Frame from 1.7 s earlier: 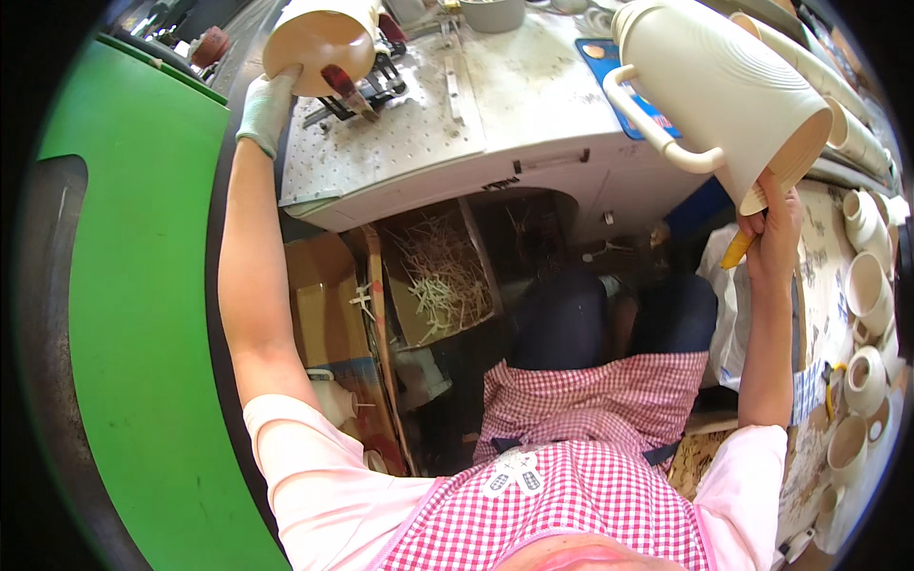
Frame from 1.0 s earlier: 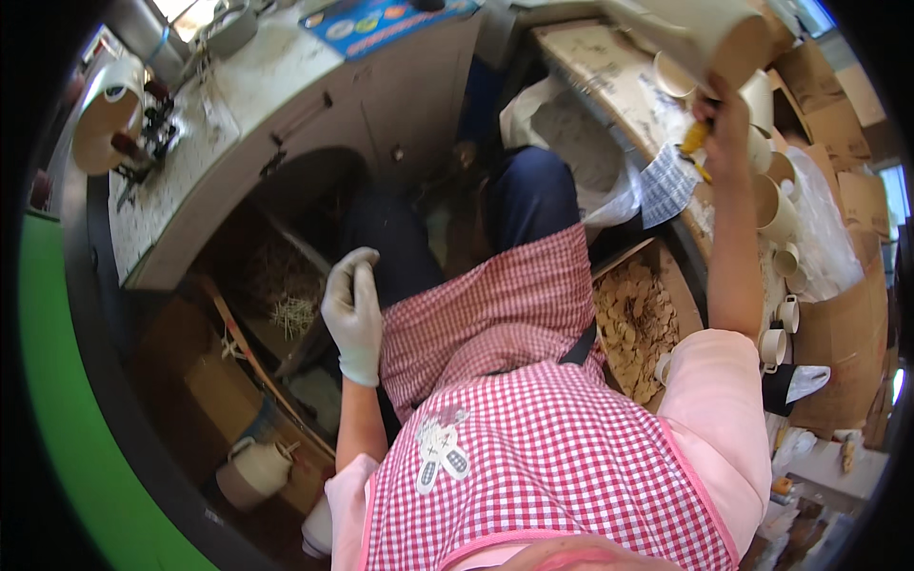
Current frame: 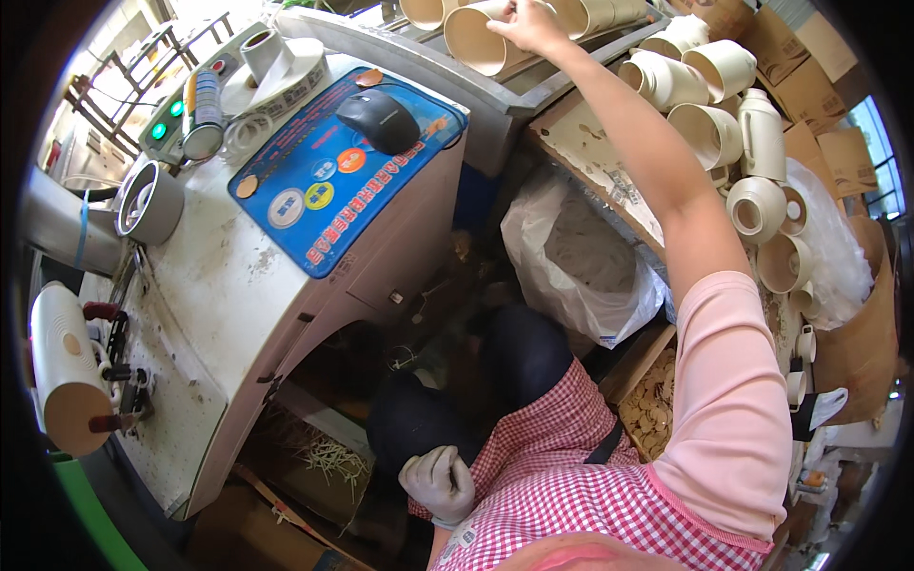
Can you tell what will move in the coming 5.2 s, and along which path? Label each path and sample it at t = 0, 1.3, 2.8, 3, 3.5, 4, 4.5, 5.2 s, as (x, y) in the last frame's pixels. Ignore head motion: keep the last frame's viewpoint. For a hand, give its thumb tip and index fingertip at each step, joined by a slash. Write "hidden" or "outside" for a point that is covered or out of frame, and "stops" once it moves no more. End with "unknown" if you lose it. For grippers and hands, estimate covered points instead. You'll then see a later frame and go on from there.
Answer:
cream plastic jug shell: hidden outside (491, 529) (461, 545) outside (396, 507) (339, 543) (363, 533)
yellow-handled trimming knife: hidden (545, 390) (606, 437) (598, 449) (544, 456) (495, 483) (503, 458) (682, 233)
left hand: (451, 455)/(452, 450) outside/(338, 565) (425, 527)/(397, 508) outside/(365, 556) outside (465, 521)/(459, 533) (349, 542)/(308, 549) outside
right hand: (495, 18)/(500, 17) (501, 389)/(503, 391) (605, 426)/(589, 411) (590, 455)/(575, 434) (530, 461)/(493, 452) (504, 498)/(519, 474) (521, 465)/(510, 471) (619, 257)/(613, 246)

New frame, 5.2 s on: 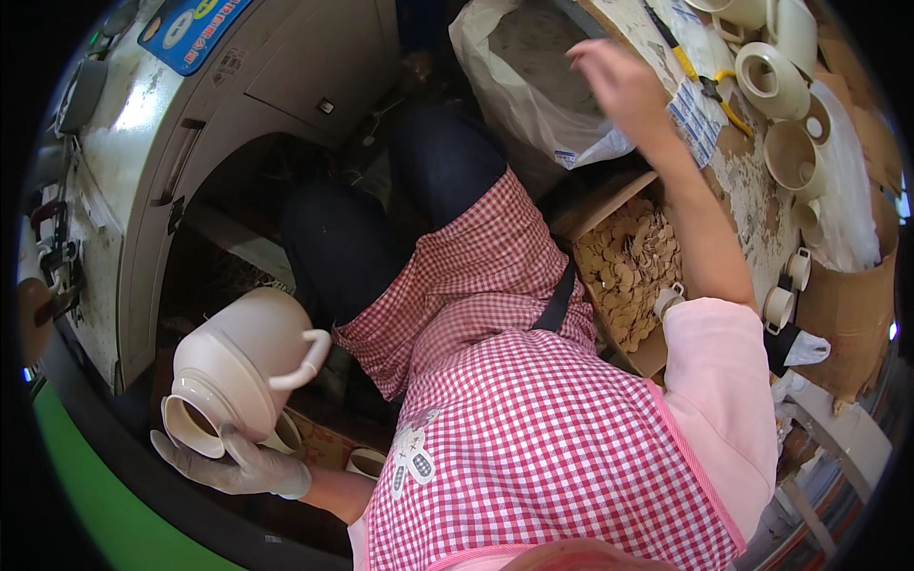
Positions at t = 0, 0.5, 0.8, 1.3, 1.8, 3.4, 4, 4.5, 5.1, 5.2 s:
cream plastic jug shell: (243, 365) (234, 365) (290, 358) (303, 353) (310, 349) (368, 218) (394, 204) (370, 199) (377, 237) (379, 240)
left hand: (210, 420)/(156, 430) (289, 382)/(153, 380) (369, 353)/(209, 368) (403, 357)/(286, 353) (414, 352)/(290, 337) (326, 306)/(338, 230) (343, 281)/(361, 220) (321, 277)/(332, 245) (349, 304)/(352, 262) (356, 307)/(355, 263)
right hand: (589, 65)/(582, 53) (577, 77)/(580, 73) (431, 312)/(375, 290) (383, 359)/(340, 353) (419, 342)/(382, 339) unknown

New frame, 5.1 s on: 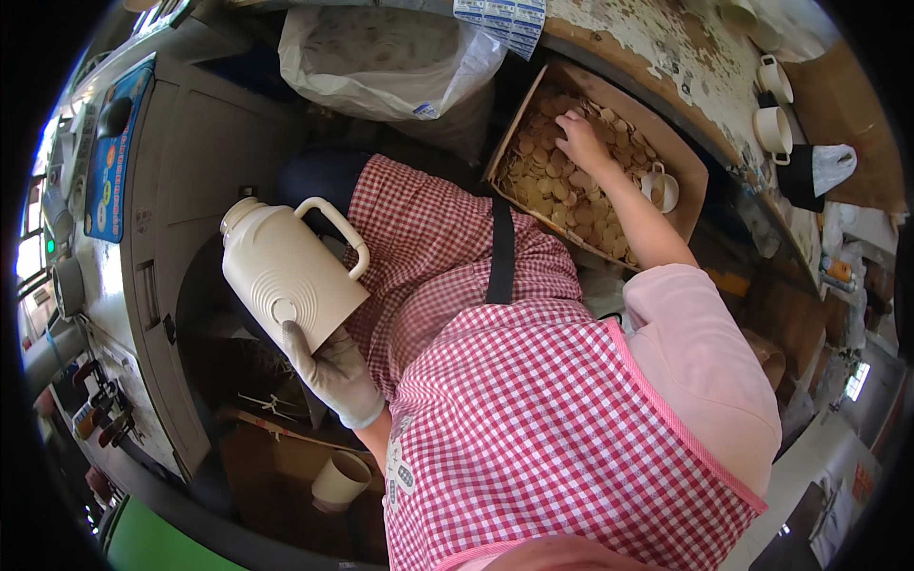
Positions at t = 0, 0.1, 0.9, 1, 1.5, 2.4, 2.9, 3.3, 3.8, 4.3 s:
small tan round badge: hidden hidden (307, 291) (297, 309) (316, 291) (315, 298) (315, 301) (327, 307) (304, 298) (313, 295)
left hand: (286, 336)/(286, 302) (291, 336)/(287, 303) (295, 333)/(299, 295) (323, 324)/(301, 299) (323, 311)/(316, 288) (320, 316)/(318, 288) (319, 312)/(306, 297) (319, 314)/(301, 302) (306, 315)/(292, 290) (313, 311)/(300, 290)
right hand: (556, 140)/(556, 120) (555, 140)/(556, 121) (333, 281)/(321, 278) (322, 304)/(307, 300) (319, 296)/(307, 278) (313, 295)/(327, 292) (309, 298)/(330, 297) (317, 299)/(338, 259) (287, 302)/(290, 256) (308, 288)/(309, 245)

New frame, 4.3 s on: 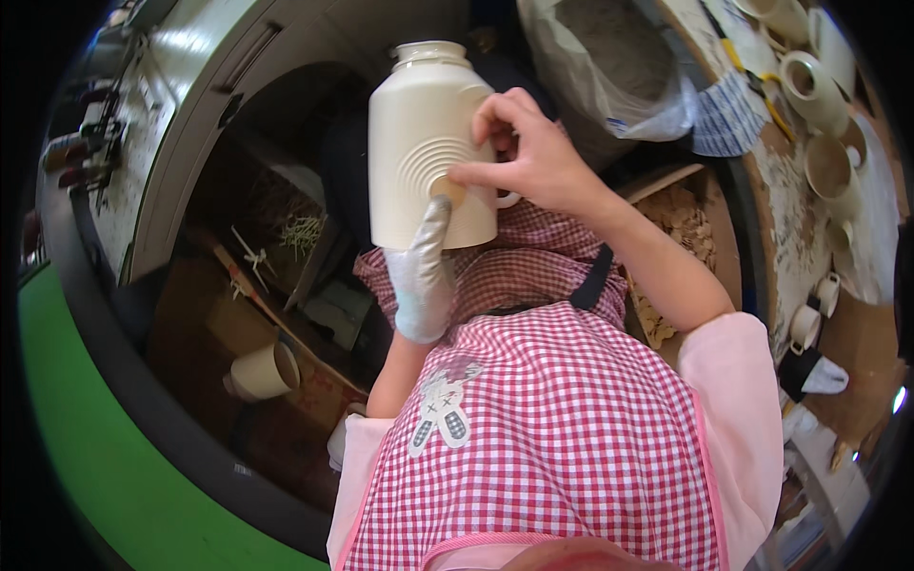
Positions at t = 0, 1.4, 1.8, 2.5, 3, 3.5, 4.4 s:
cream plastic jug shell: (431, 151) (442, 144) (407, 156) (406, 156) (421, 177) (454, 137) hidden
yellow-handled trimming knife: (723, 37) (723, 37) outside (689, 57) (646, 178) (587, 86) outside
small tan round badge: (447, 190) (414, 175) (402, 169) (417, 154) (411, 175) (403, 198) hidden
left hand: (437, 204)/(429, 175) (425, 174)/(407, 147) (404, 198)/(390, 164) (399, 188)/(403, 164) (420, 156)/(431, 128) (388, 212)/(389, 175) unknown
right hand: (453, 181)/(479, 145) (517, 88)/(522, 61) outside (491, 177)/(429, 150) (498, 150)/(454, 111) (553, 8)/(518, 2) outside

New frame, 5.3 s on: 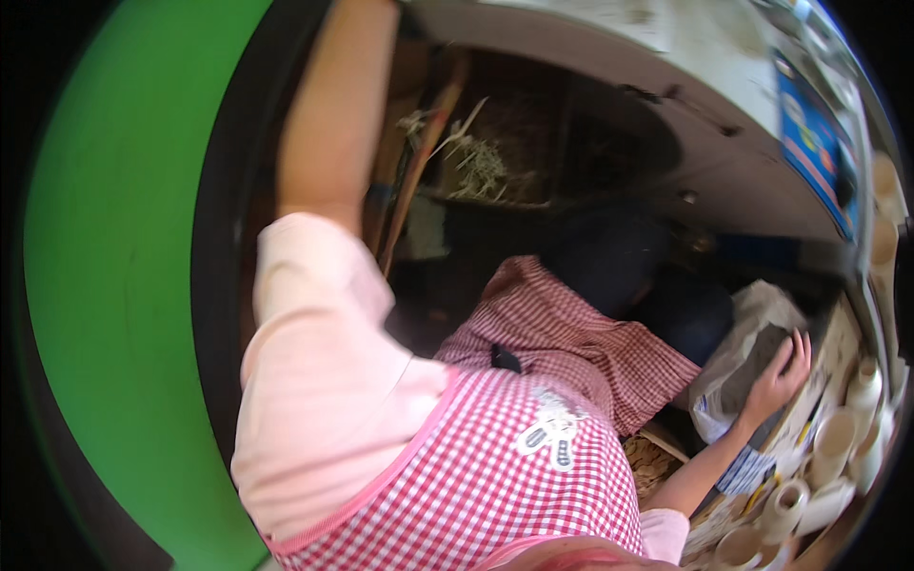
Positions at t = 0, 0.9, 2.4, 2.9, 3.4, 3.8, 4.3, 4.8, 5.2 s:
cream plastic jug shell: hidden (421, 193) (650, 422) (622, 409) (588, 385) (625, 270) (635, 277) (530, 151) (638, 227)
yellow-handled trimming knife: (810, 424) (810, 424) (799, 423) (740, 466) (716, 405) (647, 363) (630, 398) (750, 429) (795, 438)
left hand: outside (335, 226)/(335, 194) (670, 345)/(688, 336) (666, 349)/(666, 335) (538, 347)/(529, 314) (589, 329)/(584, 318) (595, 341)/(590, 335) (480, 100)/(443, 42) (591, 189)/(510, 52)
right hand: (788, 345)/(798, 333) (691, 314)/(684, 274) (802, 412)/(796, 404) (742, 451)/(730, 439) (729, 394)/(705, 374) (643, 380)/(651, 384) (621, 361)/(614, 397) (802, 424)/(805, 426) (739, 360)/(743, 350)

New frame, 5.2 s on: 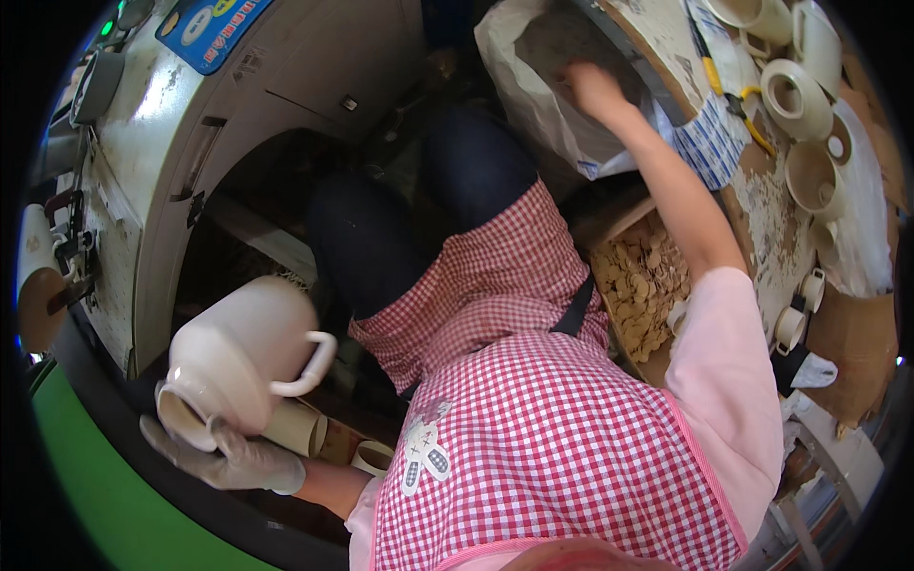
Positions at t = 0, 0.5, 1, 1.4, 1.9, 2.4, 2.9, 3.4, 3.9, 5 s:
cream plastic jug shell: (243, 357) (263, 326) (321, 340) (329, 343) (397, 234) (418, 267) (437, 224) (434, 189) (417, 198) (438, 202)
left hand: (208, 420)/(152, 425) (328, 347)/(178, 329) (401, 349)/(283, 329) (387, 356)/(278, 324) (354, 299)/(377, 237) (388, 279)/(403, 235) (385, 290)/(415, 246) (382, 244)/(412, 227) (381, 263)/(405, 223) (394, 252)/(412, 228)
right hand: (573, 83)/(564, 73) (529, 83)/(506, 61) (391, 363)/(338, 356) (417, 333)/(395, 318) (396, 85)/(397, 76) unknown

